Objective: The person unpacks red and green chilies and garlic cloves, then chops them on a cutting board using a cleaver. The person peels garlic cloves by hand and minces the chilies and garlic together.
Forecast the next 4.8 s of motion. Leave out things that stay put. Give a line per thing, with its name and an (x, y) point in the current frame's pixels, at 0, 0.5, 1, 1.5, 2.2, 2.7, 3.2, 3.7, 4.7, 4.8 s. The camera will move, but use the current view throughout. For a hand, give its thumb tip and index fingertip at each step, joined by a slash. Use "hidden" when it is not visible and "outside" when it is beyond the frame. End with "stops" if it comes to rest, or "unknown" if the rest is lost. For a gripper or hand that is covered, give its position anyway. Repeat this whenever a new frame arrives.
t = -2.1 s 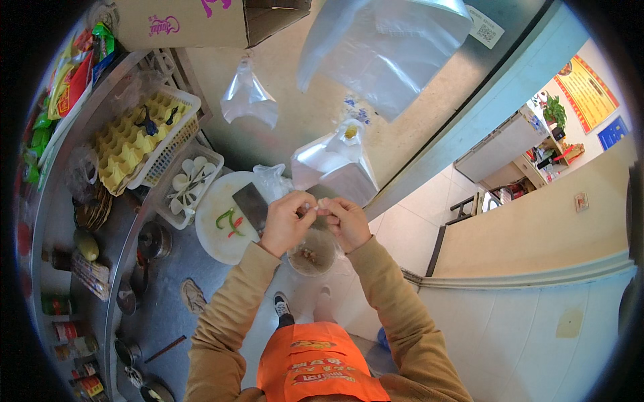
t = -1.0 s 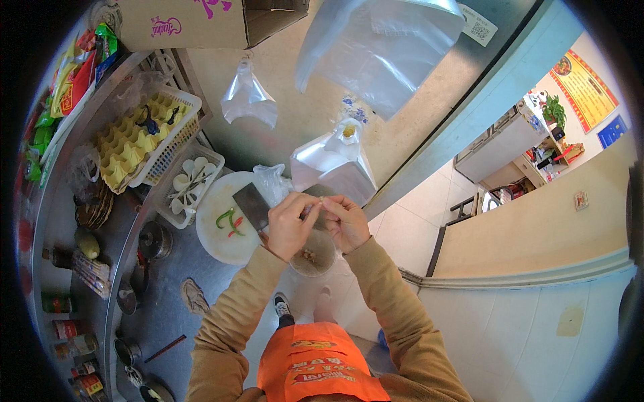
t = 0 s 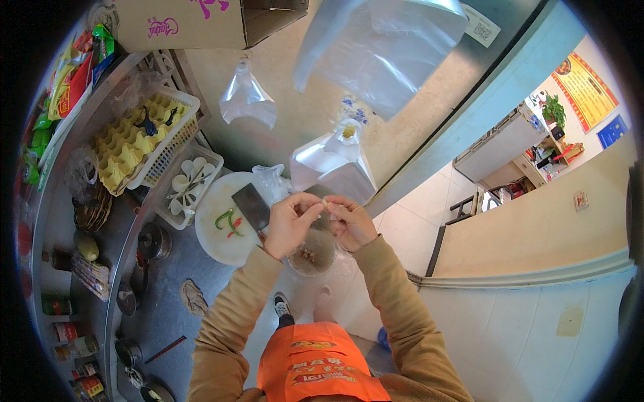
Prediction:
small garlic clove: (324, 203) (322, 210) (325, 217) (325, 206) (325, 201) (301, 224) (260, 231) (223, 237) stops
left hand: (318, 207)/(316, 206) (316, 214)/(314, 211) (307, 208)/(305, 207) (321, 209)/(322, 209) (318, 209)/(317, 204) (297, 228)/(298, 221) (238, 231)/(236, 223) (299, 222)/(304, 214) (310, 228)/(307, 222) (311, 231)/(306, 226)
right hand: (331, 203)/(327, 199) (324, 211)/(321, 204) (325, 215)/(326, 210) (330, 205)/(328, 201) (331, 205)/(326, 196) (310, 226)/(308, 227) (310, 227)/(300, 220) (307, 221)/(302, 213) (317, 223)/(315, 223) (316, 226)/(315, 226)

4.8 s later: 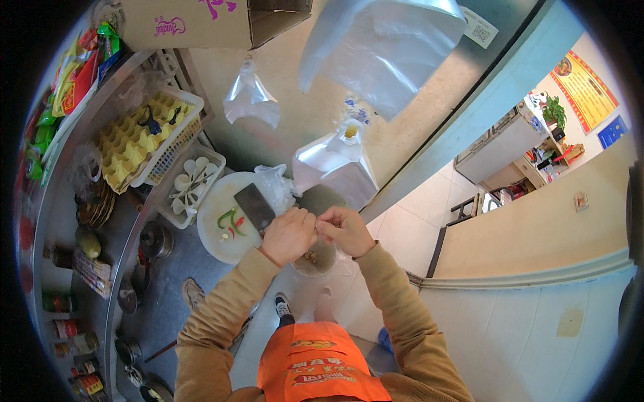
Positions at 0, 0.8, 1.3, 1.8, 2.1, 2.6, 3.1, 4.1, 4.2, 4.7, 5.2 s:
plump garlic clove: (317, 220) (326, 212) (323, 211) (329, 206) (327, 211) (335, 208) (330, 208) (326, 214) (327, 214) (330, 210) (333, 214)
left hand: (313, 230)/(309, 225) (324, 216)/(321, 211) (320, 218)/(314, 217) (323, 219)/(319, 214) (322, 209)/(324, 209) (316, 207)/(318, 212) (328, 213)/(328, 211) (320, 215)/(317, 217) (321, 214)/(317, 216) (330, 209)/(322, 211) (316, 206)/(312, 208)
right hand: (318, 225)/(317, 225) (332, 212)/(330, 207) (329, 215)/(330, 209) (336, 207)/(335, 200) (329, 214)/(328, 206) (340, 210)/(335, 199) (334, 212)/(332, 203) (332, 210)/(329, 203) (332, 210)/(328, 204) (332, 210)/(326, 202) (336, 213)/(330, 205)

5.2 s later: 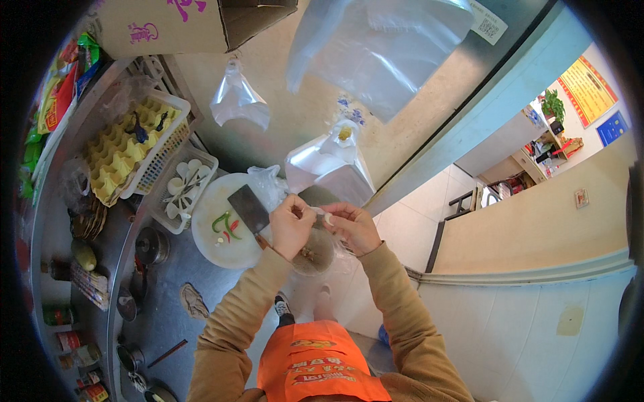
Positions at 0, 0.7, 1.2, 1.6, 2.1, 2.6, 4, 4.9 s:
cleaver with wooden handle: (250, 212) (250, 212) (250, 212) (250, 212) (250, 212) (254, 213) (264, 238) (264, 236)
plump garlic clove: (329, 218) (331, 213) (321, 227) (296, 248) (202, 233) (197, 228) stops
left hand: (310, 210)/(306, 212) (321, 223)/(321, 219) (308, 239)/(307, 229) (298, 252)/(298, 252) (209, 237)/(204, 235) (228, 250)/(227, 250) (224, 231)/(222, 225) (239, 237)/(233, 227)
right hand: (332, 218)/(325, 209) (332, 217)/(330, 210) (321, 229)/(319, 227) (300, 250)/(303, 253) (274, 241)/(280, 237) (285, 244)/(286, 239) (297, 275)/(298, 271) (293, 265)/(301, 261)

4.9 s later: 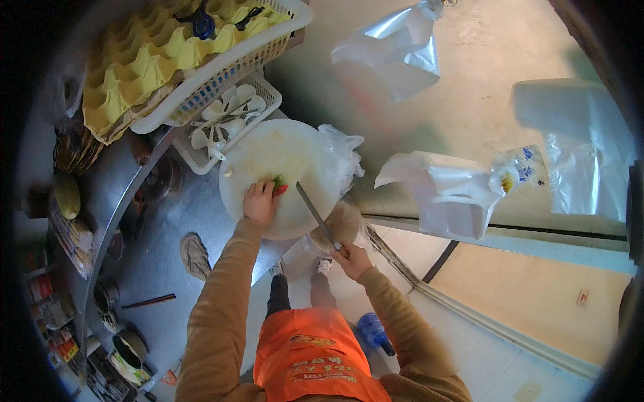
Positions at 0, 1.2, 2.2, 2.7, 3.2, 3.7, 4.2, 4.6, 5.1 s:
cleaver with wooden handle: (316, 215) (304, 204) (305, 204) (305, 204) (337, 186) (287, 207) (288, 207) (286, 205) (284, 197)
left hand: (276, 198)/(272, 184) (258, 202)/(255, 201) (281, 199)/(273, 192) (285, 206)/(279, 188) (283, 203)/(280, 195) (280, 204)/(280, 196) (281, 207)/(281, 201) stops
right hand: (333, 255)/(342, 251) (326, 241)/(327, 232) (326, 242)/(327, 232) (325, 243)/(327, 234) (346, 225)/(346, 223) (311, 248)/(313, 236) (314, 243)/(315, 232) (311, 239)/(313, 227) (308, 231)/(310, 220)

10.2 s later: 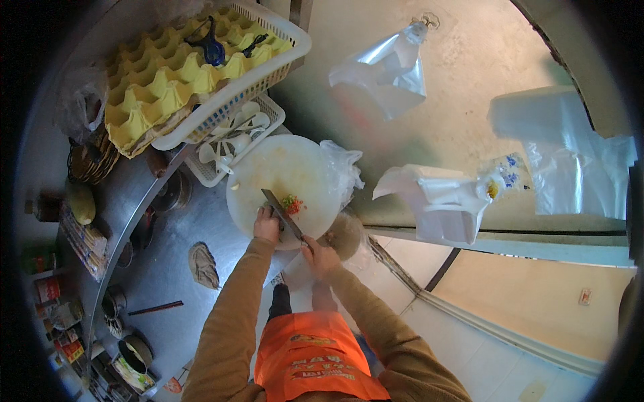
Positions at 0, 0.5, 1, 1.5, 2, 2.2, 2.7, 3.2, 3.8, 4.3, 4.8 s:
cleaver with wooden handle: (283, 214) (282, 208) (282, 209) (278, 217) (277, 219) (278, 214) (279, 212) (281, 209) (277, 218) (276, 225) (277, 227)
right hand: (303, 249)/(305, 237) (300, 242)/(302, 229) (302, 245)/(302, 233) (301, 253)/(303, 241) (301, 255)/(302, 243) (300, 248)/(301, 237) (299, 246)/(300, 234) (298, 247)/(300, 235) (300, 257)/(301, 244) (299, 262)/(301, 248) (300, 264)/(301, 250)

